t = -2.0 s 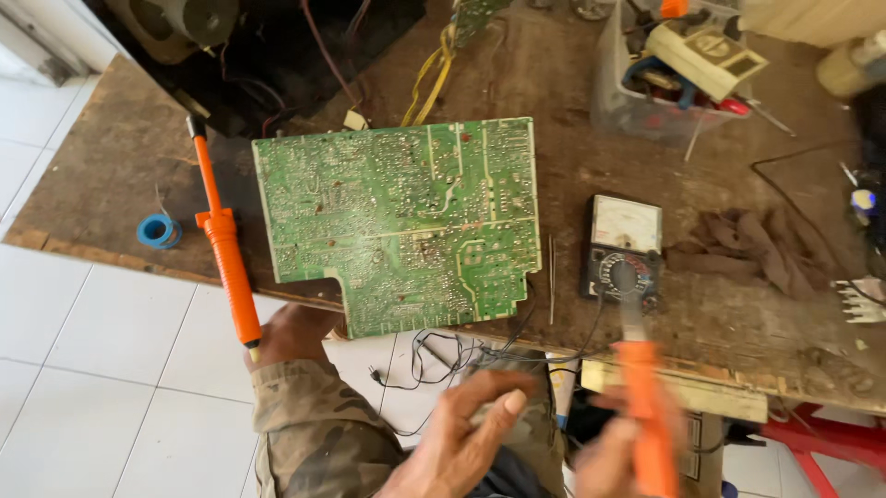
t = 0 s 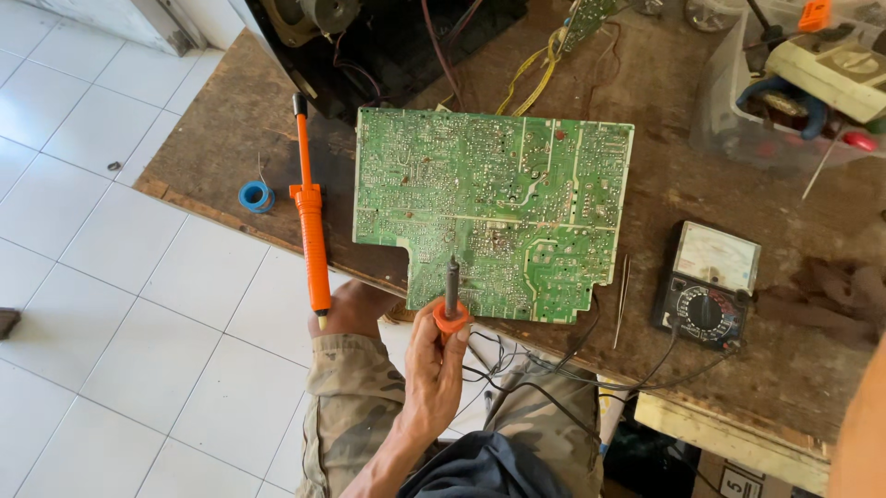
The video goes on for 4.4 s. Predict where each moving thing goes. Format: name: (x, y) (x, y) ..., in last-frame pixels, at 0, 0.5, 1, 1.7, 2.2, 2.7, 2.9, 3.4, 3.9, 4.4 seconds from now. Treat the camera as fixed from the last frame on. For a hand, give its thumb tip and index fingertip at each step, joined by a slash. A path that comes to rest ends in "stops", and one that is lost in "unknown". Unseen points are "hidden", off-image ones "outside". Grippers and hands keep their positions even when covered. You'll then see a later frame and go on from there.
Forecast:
orange soldering iron: (451, 314) (468, 319) (471, 393) (481, 394) (478, 391) (479, 392) (477, 391) (476, 394) (475, 388) (475, 395)
green-handled screwdriver: hidden hidden hidden (822, 365) (617, 482) (604, 475) (614, 470) (618, 461) (619, 457) (646, 463)
left hand: (461, 328)/(466, 318) (481, 344)/(482, 334) (470, 410)/(456, 422) (484, 412)/(471, 422) (480, 410)/(483, 407) (475, 409)/(478, 402) (475, 409)/(475, 400) (471, 412)/(476, 398) (472, 406)/(471, 395) (479, 413)/(484, 401)

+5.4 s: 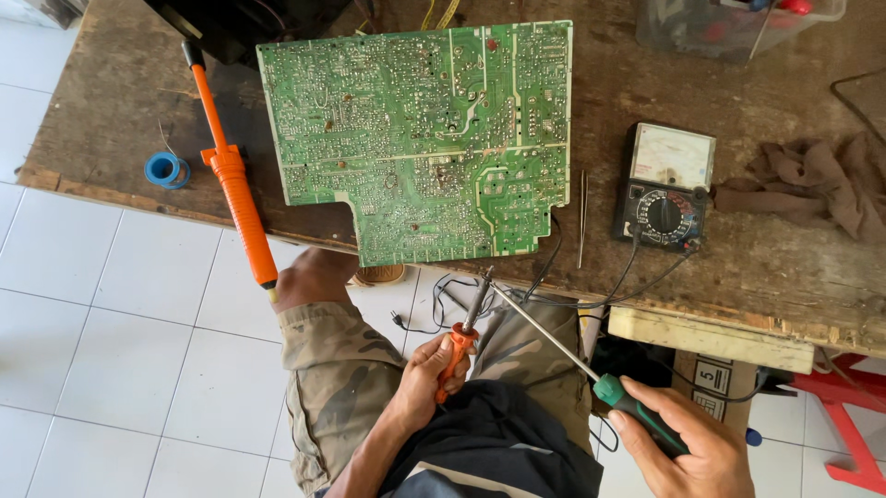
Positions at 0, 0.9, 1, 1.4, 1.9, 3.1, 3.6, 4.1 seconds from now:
orange soldering iron: (462, 335) (456, 332) (458, 327) (454, 324) (452, 344) (415, 317) (430, 298) (458, 263)
green-handled screwdriver: (599, 380) (601, 368) (600, 363) (602, 347) (690, 368) outside outside outside
left hand: (452, 339)/(471, 354) (455, 340)/(470, 340) (455, 338)/(469, 342) (454, 335)/(463, 340) (452, 351)/(467, 351) (421, 336)/(434, 317) (430, 316)/(455, 310) (471, 283)/(482, 281)
right hand: (617, 418)/(623, 380) (621, 397)/(626, 360) (617, 395)/(625, 359) (621, 379)/(634, 354) (697, 413)/(701, 369) outside outside (551, 362)/(542, 375)

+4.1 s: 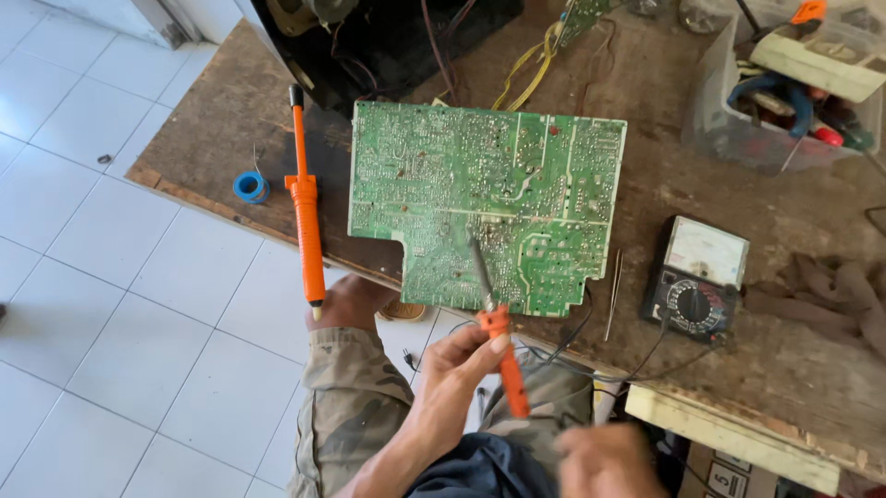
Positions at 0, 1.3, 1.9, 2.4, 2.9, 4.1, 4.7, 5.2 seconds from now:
orange soldering iron: (494, 321) (543, 325) (572, 301) (562, 273) (547, 259) stops
blue spool of solder wire: (251, 187) (251, 187) (251, 187) (230, 177) (374, 248) (429, 243) stops
left hand: (504, 342)/(514, 342) (423, 396)/(435, 391) (246, 204)/(219, 162) (240, 176)/(230, 166) (370, 221)/(396, 221) (450, 220)/(452, 221) stops
right hand: (567, 434)/(556, 446) (555, 344)/(562, 328) (592, 325)/(595, 309) (579, 294)/(584, 281) (565, 278)/(567, 265) (560, 278)/(569, 267) stops

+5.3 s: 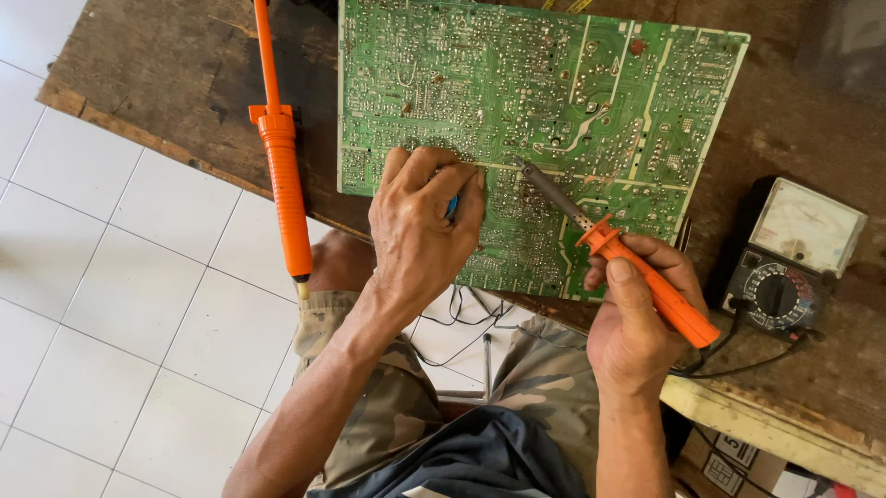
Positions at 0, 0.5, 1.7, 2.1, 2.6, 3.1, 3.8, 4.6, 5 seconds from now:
orange soldering iron: (599, 237) (595, 239) (598, 240) (595, 240) (593, 243) (597, 242) (602, 239) (595, 293) (657, 320)
blue spool of solder wire: (451, 206) (452, 208) (371, 190) (291, 156) (211, 123) stops
orange desoldering pump: (275, 131) (275, 131) (275, 131) (275, 131) (275, 131) (271, 133) (273, 219) (472, 400) (481, 428)
left hand: (475, 175)/(477, 179) (476, 176)/(478, 180) (397, 149)/(402, 149) (208, 115)/(207, 100) (233, 91)/(191, 84) (288, 160)/(254, 122) (304, 206)/(302, 196) (515, 449)/(477, 384) (515, 486)/(482, 407)
right hand: (611, 265)/(628, 244) (601, 273)/(624, 250) (609, 269)/(628, 244) (614, 273)/(623, 250) (607, 278)/(621, 255) (613, 276)/(625, 255) (620, 270)/(633, 249) (600, 361)/(604, 322) (669, 402)/(668, 350)

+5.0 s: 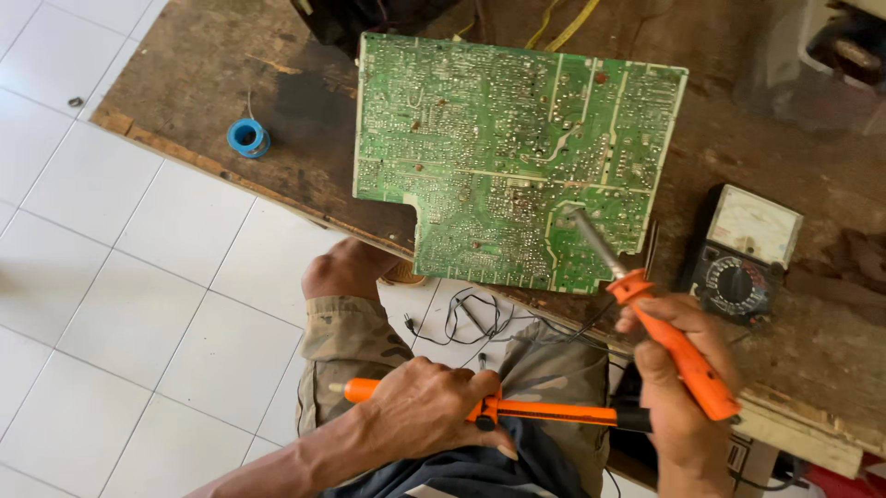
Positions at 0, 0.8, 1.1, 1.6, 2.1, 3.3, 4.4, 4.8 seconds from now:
orange soldering iron: (630, 288) (562, 299) (600, 236) (578, 230) (563, 241) (568, 237) (566, 239) (564, 243)
orange desoldering pump: (482, 407) (504, 408) (410, 342) (365, 293) (349, 182) (370, 122) stops
left hand: (514, 454)/(482, 388) (543, 454)/(501, 390) (427, 348)/(427, 336) (350, 307)/(387, 282) (279, 190)/(371, 152) (309, 116)/(389, 96) stops
right hand: (642, 354)/(640, 315) (572, 351)/(572, 320) (623, 265)/(625, 242) (599, 255)/(602, 236) (574, 268)/(583, 247) (586, 265)/(591, 245) (585, 267)/(589, 247) (576, 274)/(581, 251)

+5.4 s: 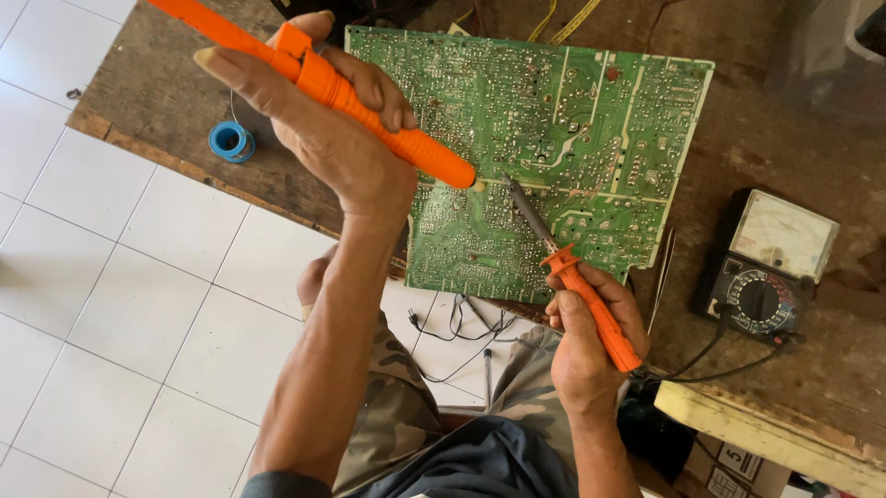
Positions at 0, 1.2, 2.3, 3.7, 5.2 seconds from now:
orange desoldering pump: (310, 72) (325, 57) (346, 65) (385, 299) (386, 299)
left hand: (216, 81)/(342, 28) (240, 63)/(360, 29) (272, 79)/(385, 27) (425, 289)/(404, 293) (426, 289)/(400, 300)

